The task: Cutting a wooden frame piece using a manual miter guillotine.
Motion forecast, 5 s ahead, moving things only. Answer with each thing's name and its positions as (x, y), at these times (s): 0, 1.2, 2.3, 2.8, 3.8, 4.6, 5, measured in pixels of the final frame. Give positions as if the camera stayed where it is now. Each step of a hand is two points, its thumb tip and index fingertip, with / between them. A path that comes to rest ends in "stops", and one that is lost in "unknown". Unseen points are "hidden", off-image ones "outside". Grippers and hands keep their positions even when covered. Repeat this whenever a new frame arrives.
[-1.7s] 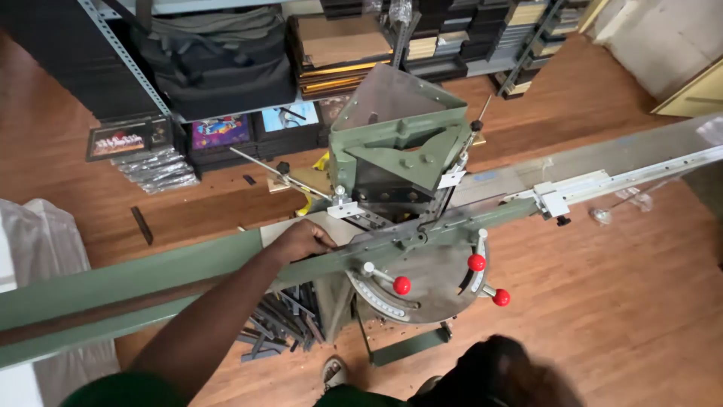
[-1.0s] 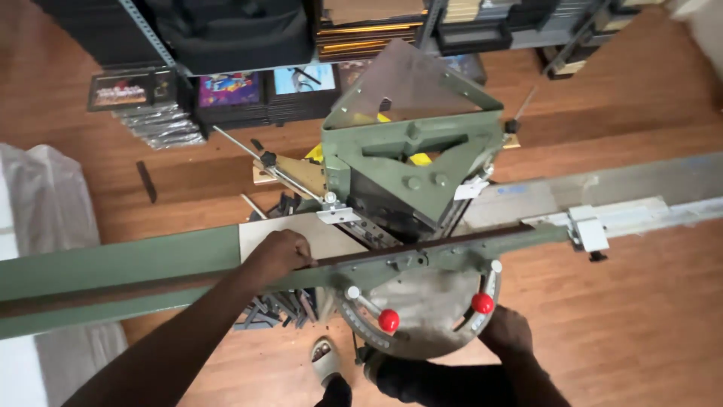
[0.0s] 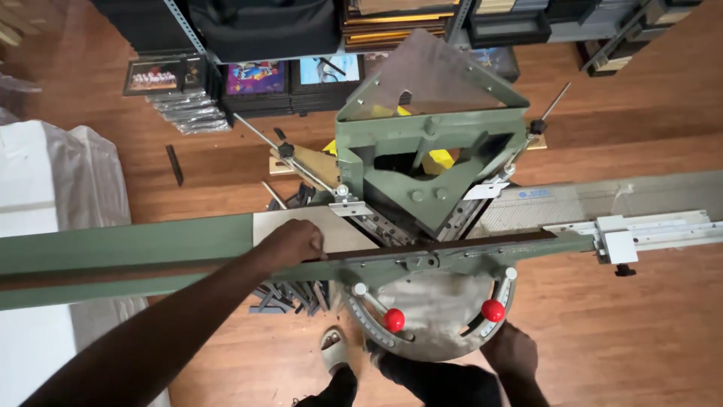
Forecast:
red-knobbed guillotine feed lever: (506, 341) (524, 322) (521, 323) (523, 311) stops
short mitered brown frame piece: hidden hidden hidden hidden (626, 322) (417, 294) (417, 294)
left hand: (322, 257)/(313, 253) (320, 259)/(313, 258) (323, 265)/(312, 260) (320, 254)/(311, 253) (345, 248)/(335, 238) (282, 248)/(286, 242) (337, 239)/(347, 234)
right hand: (483, 330)/(494, 328) (498, 318)/(508, 313) (496, 315)/(505, 311) (496, 312)/(501, 302) (548, 321)/(549, 320) (416, 359)/(412, 362) (427, 363)/(424, 362)

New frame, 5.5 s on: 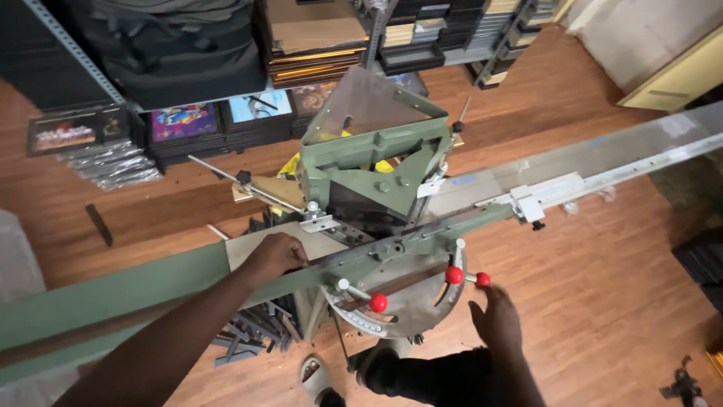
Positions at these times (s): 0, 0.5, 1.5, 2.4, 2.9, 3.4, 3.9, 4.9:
red-knobbed guillotine feed lever: (482, 279) (480, 287) (481, 304) (479, 302) (483, 303) (482, 292) (482, 288) (482, 283)
right hand: (470, 304)/(476, 288) (461, 288)/(468, 285) (460, 298)/(467, 293) (458, 297)/(464, 291) (458, 298)/(468, 295) (461, 290)/(468, 286) (463, 287)/(469, 285) (460, 283)/(467, 281)

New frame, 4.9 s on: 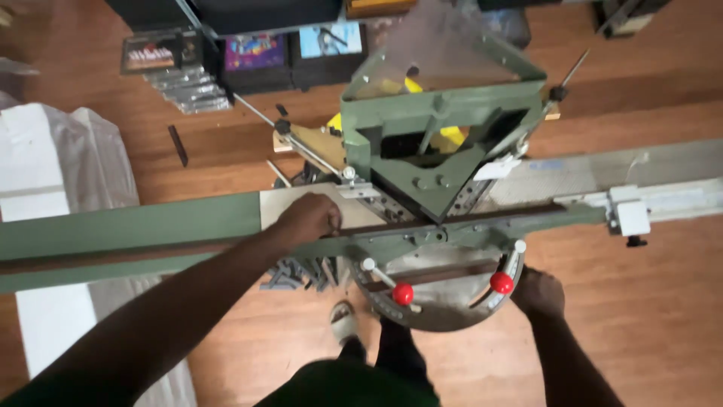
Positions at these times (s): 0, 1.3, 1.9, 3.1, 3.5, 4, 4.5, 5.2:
long brown wooden moulding strip: (181, 250) (153, 255) (160, 254) (165, 254) (187, 251) (191, 250) (182, 250) (181, 257)
red-knobbed guillotine feed lever: (534, 289) (517, 330) (517, 330) (517, 330) (517, 330) (517, 330) (509, 317) (519, 316)
short mitered brown frame piece: hidden (713, 211) (443, 314) (437, 299) stops
left hand: (331, 234)/(332, 235) (329, 224)/(324, 224) (282, 235)/(282, 232) (279, 235)/(284, 230) (320, 229)/(324, 226) (316, 229)/(326, 222) (324, 229)/(329, 225) (318, 238)/(322, 233)
right hand: (508, 280)/(517, 279) (604, 215)/(611, 215) (430, 302)/(422, 315) (437, 344)/(435, 339) (450, 353)/(446, 350) (482, 353)/(477, 351) (480, 312)/(503, 299) (498, 299)/(507, 302)

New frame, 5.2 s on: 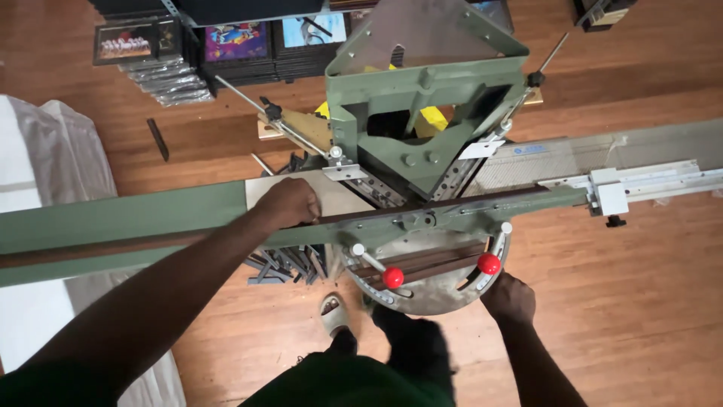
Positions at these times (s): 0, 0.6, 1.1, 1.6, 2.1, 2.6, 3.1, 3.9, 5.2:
long brown wooden moulding strip: (175, 240) (168, 246) (169, 247) (175, 247) (167, 247) (172, 232) (157, 229) (190, 230) (178, 227)
red-knobbed guillotine feed lever: (505, 295) (508, 292) (509, 304) (520, 283) (519, 279) (509, 297) (507, 293) (507, 293) (508, 285)
short mitered brown frame piece: hidden hidden hidden hidden hidden (493, 186) (489, 183) (466, 262) (453, 256)
left hand: (312, 221)/(316, 217) (314, 224)/(315, 223) (314, 224)/(313, 224) (313, 225)/(315, 228) (315, 223)/(316, 222) (314, 211)/(317, 210) (307, 209)/(311, 209) (368, 200)/(374, 196) (343, 207)/(338, 204)
right hand: (485, 279)/(494, 282) (486, 280)/(496, 277) (486, 287)/(497, 289) (496, 274)/(504, 270) (497, 271)/(506, 270) (497, 285)/(507, 262) (522, 192)/(503, 176) (441, 265)/(428, 282) (490, 278)/(498, 275)

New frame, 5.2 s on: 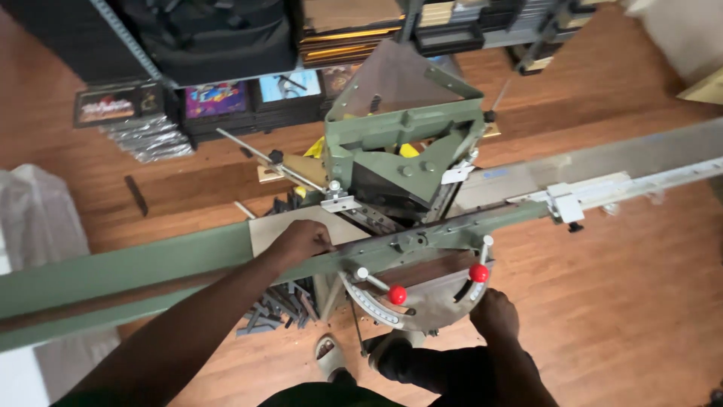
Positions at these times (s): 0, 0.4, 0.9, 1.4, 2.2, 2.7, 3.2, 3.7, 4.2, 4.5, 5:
long brown wooden moulding strip: (175, 285) (180, 289) (171, 287) (171, 292) (175, 290) (160, 298) (178, 291) (162, 282) (177, 292) (173, 301) (191, 287)
red-knobbed guillotine feed lever: (490, 308) (497, 310) (494, 316) (502, 305) (506, 292) (507, 300) (512, 308) stops
short mitered brown frame piece: hidden hidden hidden hidden hidden hidden (471, 215) (492, 204) (492, 314) (470, 294) (463, 289)
left hand: (332, 250)/(326, 248) (329, 257)/(319, 252) (331, 258)/(322, 252) (329, 263)/(320, 257) (332, 262)/(321, 255) (331, 262)/(322, 257) (331, 244)/(319, 249) (329, 235)/(320, 241) (307, 250)/(306, 246) (303, 258)/(308, 259) (310, 252)/(311, 249)
right hand: (474, 303)/(480, 299) (474, 298)/(483, 296) (475, 303)/(483, 302) (479, 297)/(487, 296) (486, 288)/(491, 285) (483, 295)/(492, 296) (517, 290)/(515, 276) (523, 203)/(515, 194) (469, 325)/(462, 319) (446, 296)/(434, 312) (481, 331)/(474, 338)

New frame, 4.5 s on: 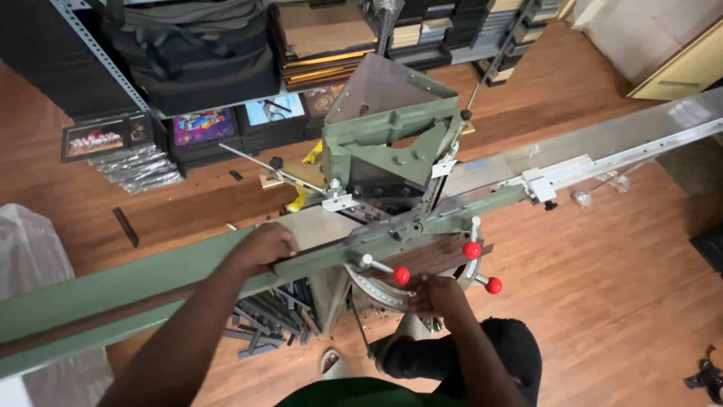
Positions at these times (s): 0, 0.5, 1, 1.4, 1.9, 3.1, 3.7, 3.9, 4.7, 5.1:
long brown wooden moulding strip: (169, 297) (186, 284) (198, 277) (189, 278) (185, 283) (182, 275) (166, 281) (167, 283) (161, 285) (177, 283)
red-knobbed guillotine feed lever: (493, 285) (493, 285) (493, 285) (481, 280) (485, 279) (486, 262) (482, 286) (486, 292) (487, 284) (487, 284)
short mitered brown frame piece: hidden hidden hidden hidden hidden hidden (457, 198) (457, 198) (464, 194) (586, 152)
left hand: (292, 250)/(297, 251) (298, 244)/(298, 242) (323, 235)/(327, 233) (321, 236)/(327, 233) (317, 243)/(318, 243) (317, 237)/(317, 241) (315, 236)/(315, 237) (323, 231)/(315, 237) (324, 226)/(317, 233) (329, 224)/(323, 231)
right hand: (426, 273)/(417, 289) (459, 299)/(455, 307) (477, 284)/(473, 294) (461, 277)/(467, 268) (466, 271)/(474, 272) (466, 260)/(473, 259) (465, 278)/(471, 274) (479, 279)/(485, 268) (484, 195)/(471, 190) (532, 182)/(547, 183)

